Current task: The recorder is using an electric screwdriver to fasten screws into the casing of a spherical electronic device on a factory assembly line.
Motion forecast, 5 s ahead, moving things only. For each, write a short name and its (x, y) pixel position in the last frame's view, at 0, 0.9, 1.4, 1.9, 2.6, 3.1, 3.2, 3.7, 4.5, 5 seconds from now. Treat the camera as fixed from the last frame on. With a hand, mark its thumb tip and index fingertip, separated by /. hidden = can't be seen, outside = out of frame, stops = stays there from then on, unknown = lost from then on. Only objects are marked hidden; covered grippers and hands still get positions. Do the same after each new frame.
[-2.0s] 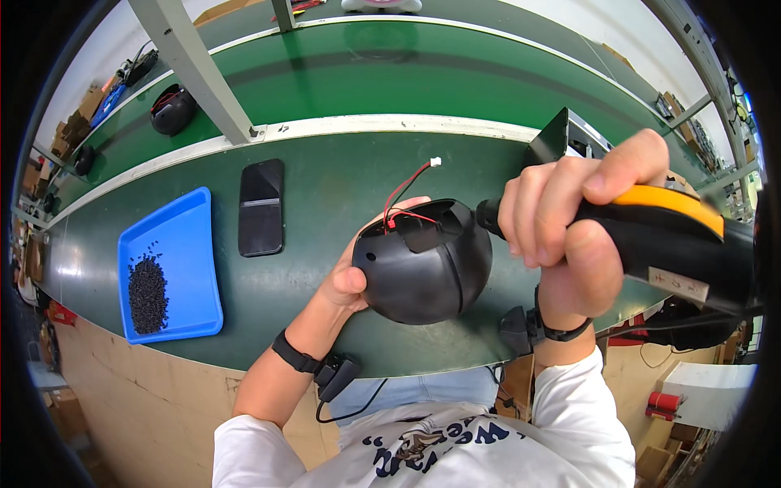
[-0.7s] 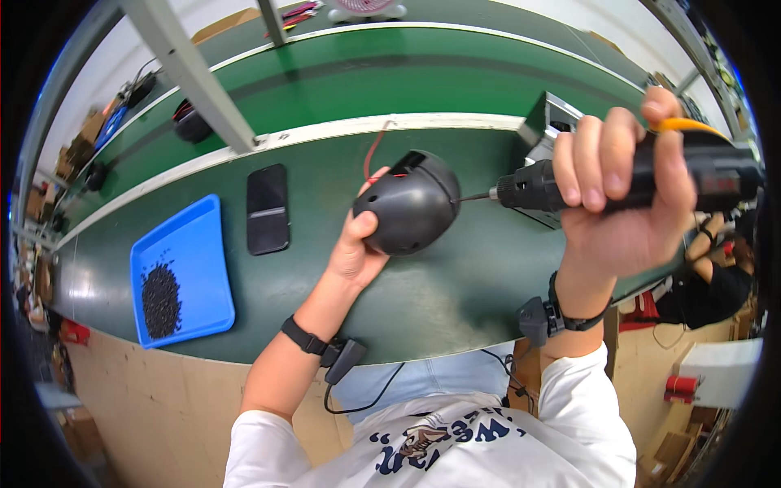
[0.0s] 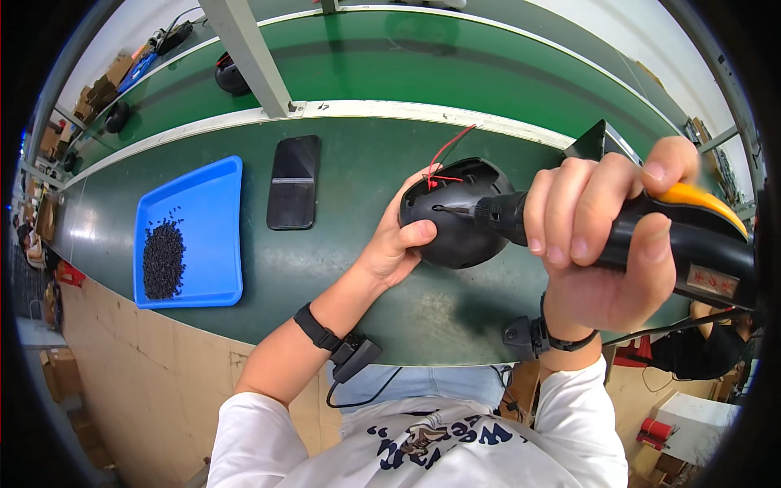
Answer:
black and orange electric screwdriver: (628, 232) (601, 244) (631, 238) (717, 261) (732, 267) (736, 256) (736, 253) (732, 239) (667, 203) (713, 209)
black spherical casing with red wire: (458, 213) (458, 238) (465, 244) (473, 120) (578, 97) stops
black spherical casing with red wire: (232, 74) (232, 74) (232, 74) (232, 74) (232, 74) (342, 25) (350, 23) (456, 4) (534, 209) (480, 192)
left hand: (432, 220)/(449, 169) (432, 242)/(464, 190) (423, 226)/(456, 189) (468, 131)/(412, 79) (442, 73)/(396, 37) (334, 68)/(277, 46) (337, 66)/(281, 44) (286, 67)/(319, 48) (314, 172)/(402, 129) (365, 192)/(424, 152)
right hand: (678, 233)/(659, 169) (598, 242)/(601, 187) (634, 237)/(631, 169) unknown

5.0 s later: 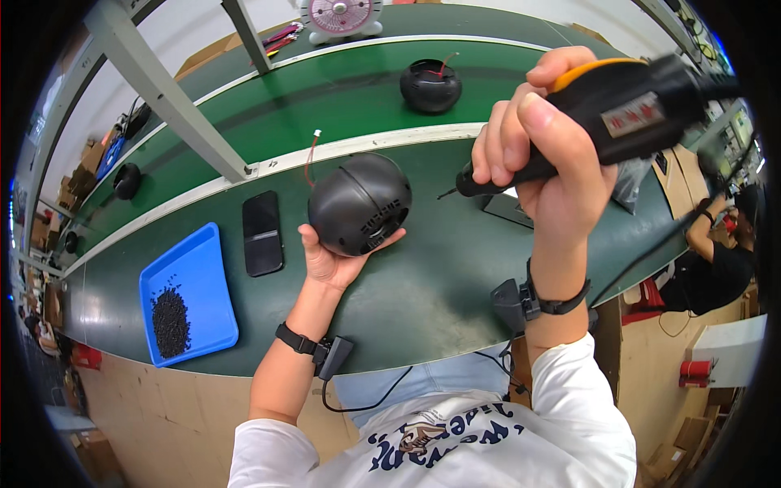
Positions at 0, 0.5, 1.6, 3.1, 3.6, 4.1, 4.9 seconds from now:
black and orange electric screwdriver: (586, 126) (539, 123) (465, 142) (484, 163) (442, 164) (421, 160) (541, 162)
black spherical casing with red wire: (359, 204) (368, 205) (366, 219) (369, 205) (367, 206) (364, 214) (373, 213)
left hand: (302, 228)/(355, 180) (306, 222)/(367, 182) (325, 229)/(372, 184) (335, 209)/(370, 184) (338, 210)/(370, 183) (341, 218)/(369, 187) (328, 220)/(371, 187)
right hand: (540, 101)/(535, 67) (489, 101)/(492, 70) (427, 135)/(444, 118) (462, 138)/(443, 87) (431, 143)/(406, 95) (388, 161)/(386, 129) (482, 148)/(460, 83)

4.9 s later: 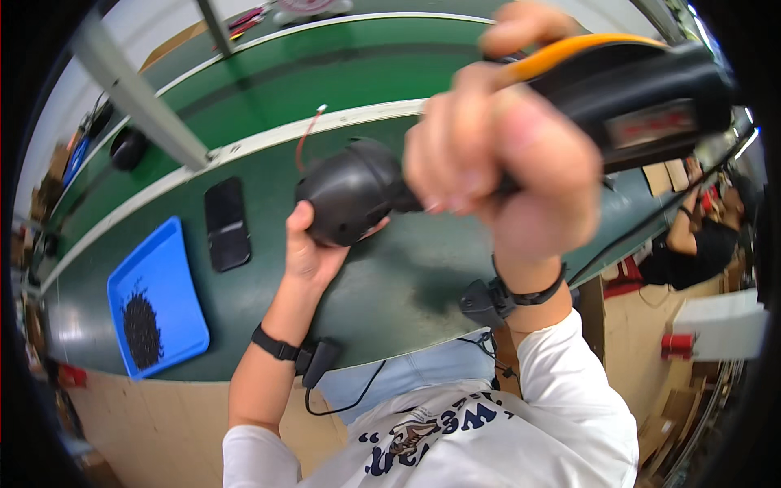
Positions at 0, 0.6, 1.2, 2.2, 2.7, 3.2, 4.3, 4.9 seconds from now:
black and orange electric screwdriver: (574, 122) (586, 124) (615, 142) (555, 147) (548, 135) (619, 131) (521, 146) (461, 203)
black spherical casing with red wire: (350, 192) (351, 192) (366, 216) (381, 230) (386, 231) (375, 203) (387, 202) (401, 223)
left hand: (301, 200)/(346, 164) (305, 202)/(345, 168) (328, 254)/(354, 161) (327, 271)/(362, 167) (324, 264)/(378, 173) (334, 228)/(364, 171) (361, 230)/(354, 161) (357, 249)/(376, 169)
right hand: (505, 100)/(475, 27) (568, 104)/(571, 105) (647, 128)/(622, 58) (492, 129)/(520, 78) (482, 124)/(504, 75) (594, 103)/(600, 99) (587, 105)/(530, 48) (427, 205)/(440, 124)

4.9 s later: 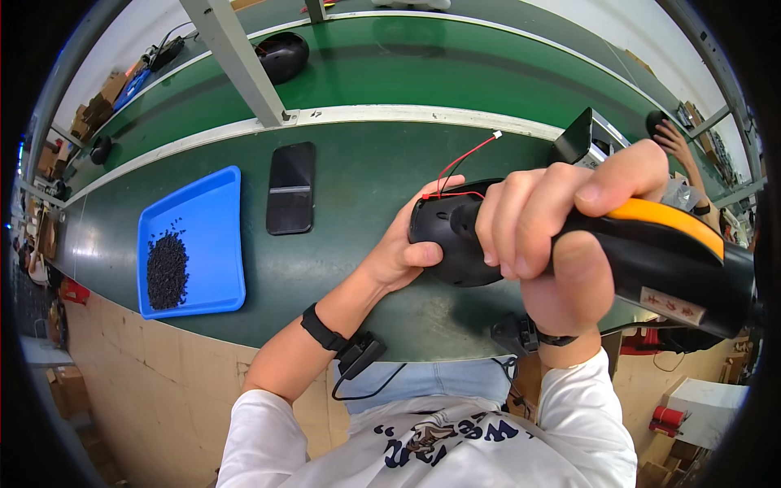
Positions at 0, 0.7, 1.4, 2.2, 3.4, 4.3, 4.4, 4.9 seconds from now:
black and orange electric screwdriver: (616, 250) (633, 261) (732, 236) (695, 192) (687, 196) (721, 218) (718, 221) (689, 191)
black spherical casing with red wire: (466, 233) (472, 243) (511, 41) (558, 84) stops
black spherical casing with red wire: (281, 57) (281, 57) (281, 57) (327, 30) (422, 166) (471, 199) (469, 200) (455, 192)
left hand: (439, 252)/(460, 175) (427, 240)/(456, 174) (461, 80)/(412, 40) (357, 62)/(303, 46) (308, 178)/(328, 123) (350, 207)/(422, 152) (356, 208)/(422, 155) (362, 197)/(429, 161)
right hand: (607, 248)/(602, 174) (582, 267)/(605, 181) (742, 211)/(745, 178) (718, 175)/(713, 155) (674, 167)/(673, 170) (726, 181)/(710, 136) (727, 189)/(711, 139) (678, 150)/(662, 98)

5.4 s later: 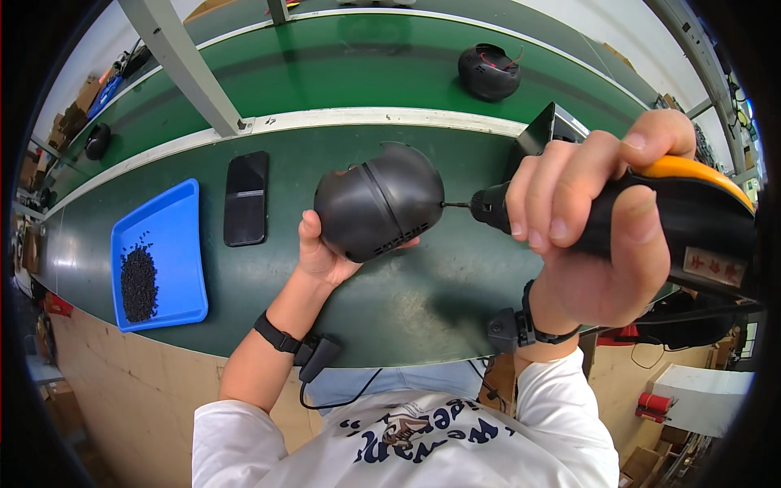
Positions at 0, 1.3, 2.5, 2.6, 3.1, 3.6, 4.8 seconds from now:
black and orange electric screwdriver: (622, 222) (621, 181) (518, 208) (507, 206) (436, 187) (425, 201) (631, 186)
black spherical casing with red wire: (378, 203) (383, 210) (335, 206) (338, 204) (341, 206) (344, 209) (416, 228)
left hand: (296, 209)/(376, 168) (305, 208)/(375, 169) (328, 185)/(367, 162) (331, 186)/(368, 161) (332, 194)/(365, 168) (332, 204)/(372, 166) (331, 223)/(380, 170)
right hand: (660, 203)/(638, 125) (538, 167)/(546, 103) (528, 173)/(480, 56) (496, 164)/(456, 60) (383, 187)/(387, 111) (344, 215)/(368, 156) (617, 158)/(615, 158)

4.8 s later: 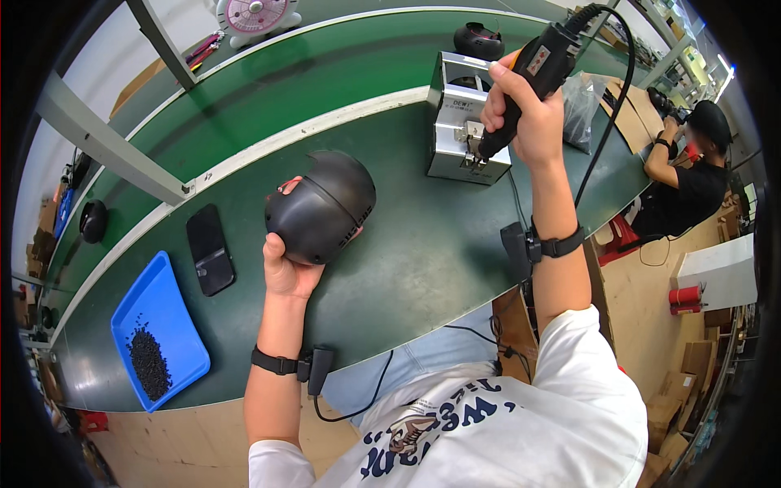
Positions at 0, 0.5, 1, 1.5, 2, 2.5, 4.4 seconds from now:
black and orange electric screwdriver: (527, 85) (530, 127) (466, 106) (411, 113) (401, 105) (574, 85) (296, 180)
black spherical casing with red wire: (321, 207) (330, 222) (336, 224) (339, 230) (334, 230) (323, 207) (332, 216)
left hand: (268, 237)/(305, 179) (292, 261)/(309, 181) (299, 265)/(316, 182) (297, 271)/(318, 185) (292, 260)/(322, 186) (284, 229)/(310, 180) (316, 233)/(308, 179)
right hand: (497, 66)/(501, 69) (632, 157)/(554, 31) (502, 97)/(448, 29) (347, 125)/(376, 66) (353, 110)/(359, 70) (559, 55)/(551, 42) (256, 180)/(263, 126)

